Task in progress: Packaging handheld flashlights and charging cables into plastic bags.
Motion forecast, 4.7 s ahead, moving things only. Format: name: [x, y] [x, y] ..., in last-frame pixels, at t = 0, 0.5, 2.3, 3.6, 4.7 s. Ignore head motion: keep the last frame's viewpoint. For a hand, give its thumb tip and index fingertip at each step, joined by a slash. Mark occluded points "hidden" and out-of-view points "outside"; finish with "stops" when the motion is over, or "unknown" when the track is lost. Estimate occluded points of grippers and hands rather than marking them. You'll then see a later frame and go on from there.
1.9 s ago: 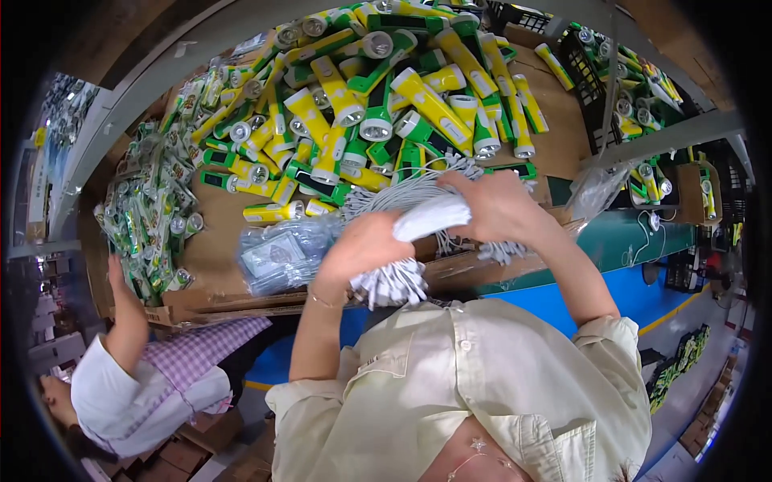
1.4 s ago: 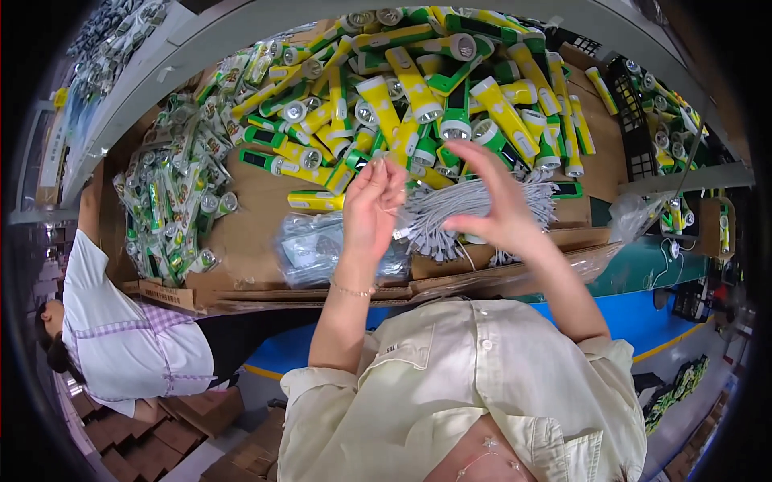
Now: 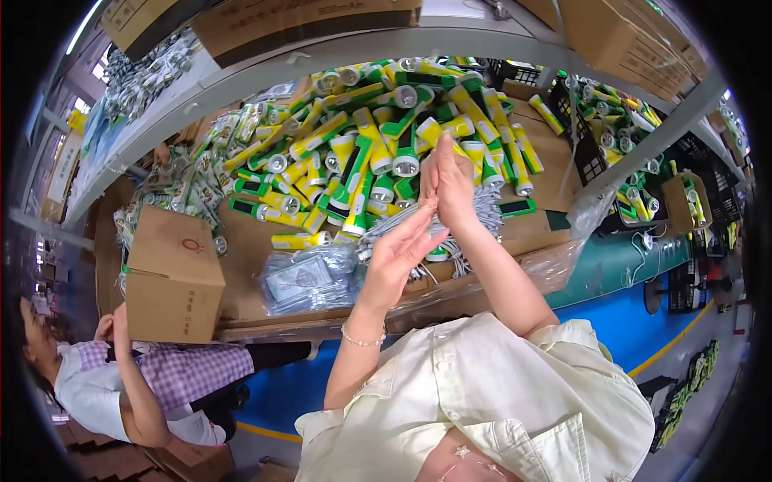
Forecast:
stack of clear plastic bags: [309, 280] [309, 280] [329, 285] [332, 293] [306, 236]
left hand: [431, 236]/[429, 201] [422, 208]/[422, 194] [307, 283]/[293, 255] [319, 292]/[313, 274] [296, 254]/[293, 239]
right hand: [444, 134]/[432, 184] [434, 135]/[404, 136] [571, 213]/[583, 180] [335, 281]/[330, 274] [323, 255]/[336, 247]

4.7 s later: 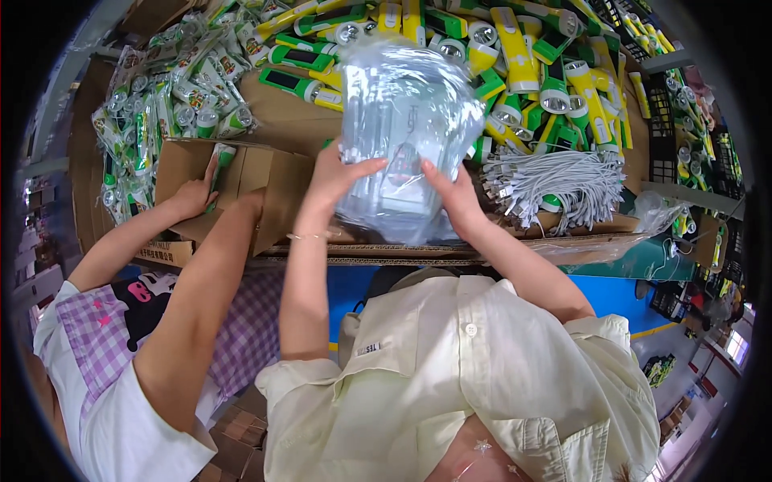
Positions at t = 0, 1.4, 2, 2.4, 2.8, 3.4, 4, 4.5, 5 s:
stack of clear plastic bags: [404, 139] [400, 197] stops
green and yellow flashlight: [347, 141] [347, 141] [347, 141] [347, 141] [347, 141] [347, 141] [347, 141] [341, 140] [464, 210]
clear plastic bag: hidden hidden [396, 194] [422, 212] [449, 218] [442, 217] [390, 223] [391, 209] [442, 150]
left hand: [383, 160]/[370, 135] [376, 180]/[370, 157] [390, 193]/[388, 183] [425, 198]/[421, 188] [451, 204]/[448, 194] [443, 210]/[434, 197] [324, 233]/[321, 228] [336, 223]/[330, 227] [383, 180]/[385, 183]
right hand: [421, 169]/[426, 156] [393, 189]/[389, 178] [401, 186]/[403, 177] [438, 197]/[440, 191] [468, 205]/[470, 200] [474, 232]/[464, 225] [462, 207]/[457, 195] [350, 151]/[357, 135] [452, 208]/[436, 182]

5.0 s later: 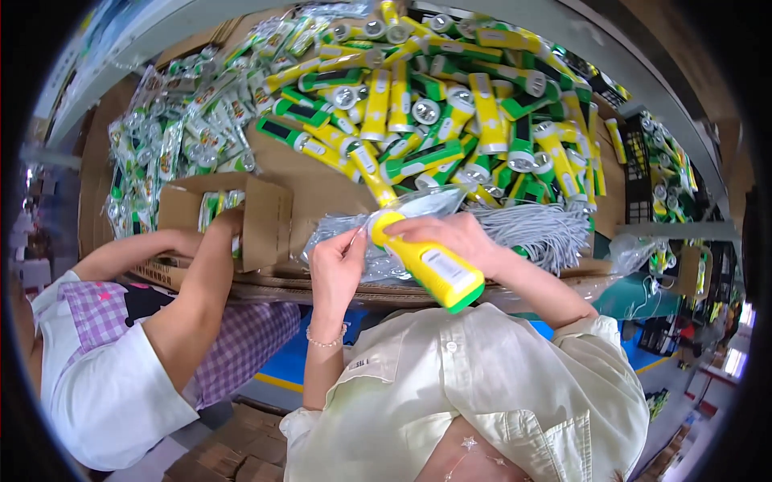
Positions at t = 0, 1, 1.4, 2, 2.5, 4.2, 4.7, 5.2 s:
green and yellow flashlight: [428, 259] [421, 237] [403, 236] [395, 233] [393, 227] [216, 99] hidden hidden
clear plastic bag: [416, 207] [420, 236] [401, 233] [389, 231] [389, 222] [211, 98] hidden hidden
white charging cable: hidden hidden [529, 212] [380, 203] [405, 214] hidden hidden hidden
left hand: [363, 232]/[365, 235] [374, 232]/[373, 249] [356, 236]/[359, 252] [354, 232]/[355, 248] [359, 230]/[358, 227] [152, 118]/[154, 122] [202, 110]/[185, 108] [352, 259]/[350, 247]
right hand: [420, 258]/[406, 235] [503, 213]/[500, 206] [540, 220]/[539, 216] [405, 197]/[398, 187] [432, 222]/[434, 216] [393, 207]/[396, 197] [376, 247]/[369, 235] [375, 249]/[372, 242]

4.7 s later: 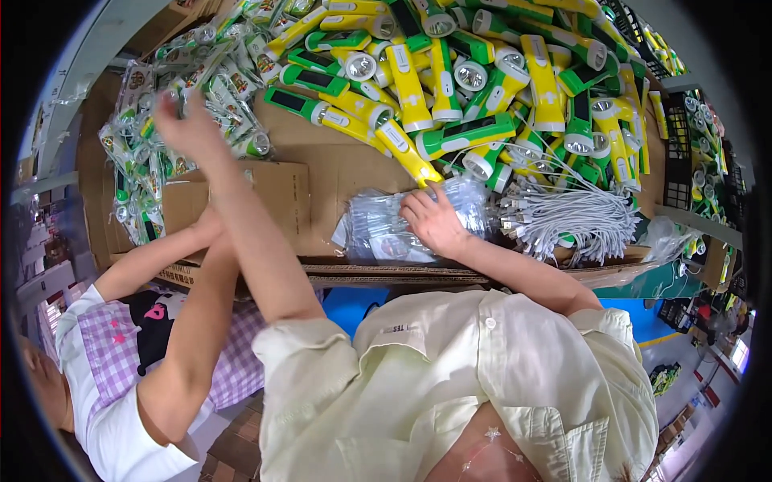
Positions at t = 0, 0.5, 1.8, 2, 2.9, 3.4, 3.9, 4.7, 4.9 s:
green and yellow flashlight: [443, 78] [443, 78] [443, 78] [443, 78] [388, 94] [438, 102] [439, 265] [450, 237] [450, 236]
clear plastic bag: hidden [406, 238] [485, 296] [468, 292] [415, 236] [420, 225] [450, 226] stops
left hand: [185, 106]/[165, 109] [383, 241]/[380, 228] [420, 242]/[414, 233] [426, 238]/[421, 227] [358, 236]/[347, 244] [369, 229]/[357, 236] [391, 234]/[388, 227] [388, 227]/[385, 223] [391, 224]/[386, 221]
right hand: [409, 228]/[401, 216] [408, 228]/[405, 221] [479, 242]/[470, 236] [478, 252]/[465, 247] [400, 92]/[374, 87] [425, 141]/[413, 104] [433, 251]/[411, 230] [500, 149]/[497, 139] [496, 142]/[499, 137]

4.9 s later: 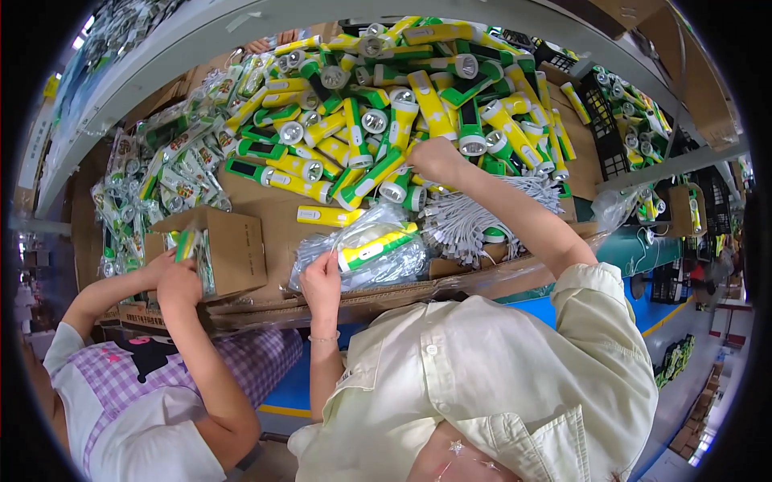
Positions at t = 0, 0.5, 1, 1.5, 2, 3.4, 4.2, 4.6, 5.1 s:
green and yellow flashlight: [376, 246] [365, 250] [370, 251] [367, 237] [316, 220] [166, 130] stops
clear plastic bag: [374, 241] [363, 247] [367, 239] [365, 237] [322, 220] [168, 130] stops
white charging cable: [425, 175] [336, 259] [380, 227] hidden hidden hidden hidden hidden hidden
left hand: [334, 252]/[331, 252] [336, 252]/[333, 252] [347, 253]/[342, 248] [333, 259]/[334, 256] [263, 234]/[263, 236] [348, 256]/[343, 252] [354, 259]/[340, 252] [325, 258]/[324, 258] [306, 272]/[301, 271]
right hand: [416, 170]/[419, 165] [361, 240]/[356, 236] [409, 226]/[409, 224] [333, 257]/[329, 246] [385, 189]/[385, 178] [361, 250]/[355, 244] [402, 260]/[387, 253] [387, 258]/[369, 250] [366, 174]/[376, 165]

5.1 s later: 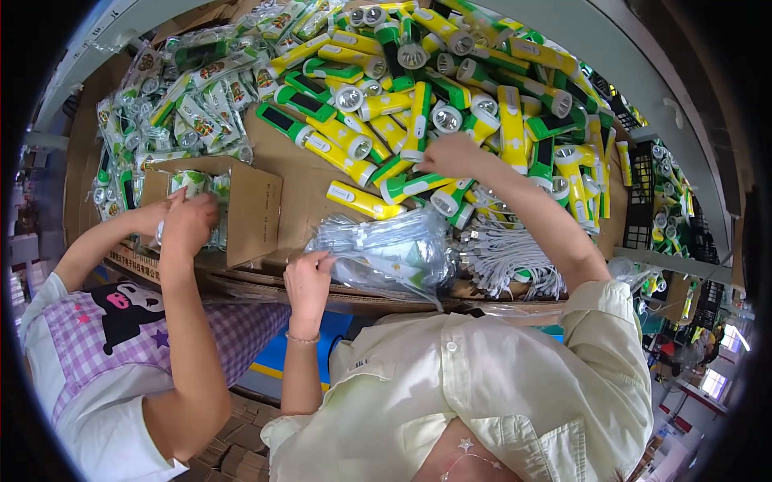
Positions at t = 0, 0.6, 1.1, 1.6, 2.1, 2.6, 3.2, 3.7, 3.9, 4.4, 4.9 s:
green and yellow flashlight: [422, 182] [423, 183] [383, 243] [410, 244] [406, 242] [402, 245] [424, 237] [256, 94] [196, 63] hidden hidden
clear plastic bag: [386, 263] [392, 254] [399, 240] [413, 240] [405, 241] [401, 235] [418, 236] [250, 91] [194, 63] hidden hidden
white charging cable: hidden hidden hidden [507, 204] [381, 244] [416, 225] hidden hidden hidden hidden hidden
left hand: [324, 257]/[319, 254] [354, 251]/[348, 254] [355, 251]/[353, 242] [362, 246]/[359, 239] [364, 238]/[359, 236] [367, 243]/[363, 238] [351, 252]/[351, 252] [182, 78]/[179, 88] [158, 61]/[143, 77] [348, 260]/[343, 249] [357, 255]/[352, 247]
right hand: [418, 170]/[429, 163] [406, 235]/[400, 192] [410, 250]/[398, 228] [502, 189]/[505, 187] [408, 242]/[401, 228] [443, 237]/[443, 231] [365, 251]/[363, 241] [408, 202]/[414, 183] [388, 261]/[385, 247] [381, 249]/[379, 243] [375, 250]/[378, 246]

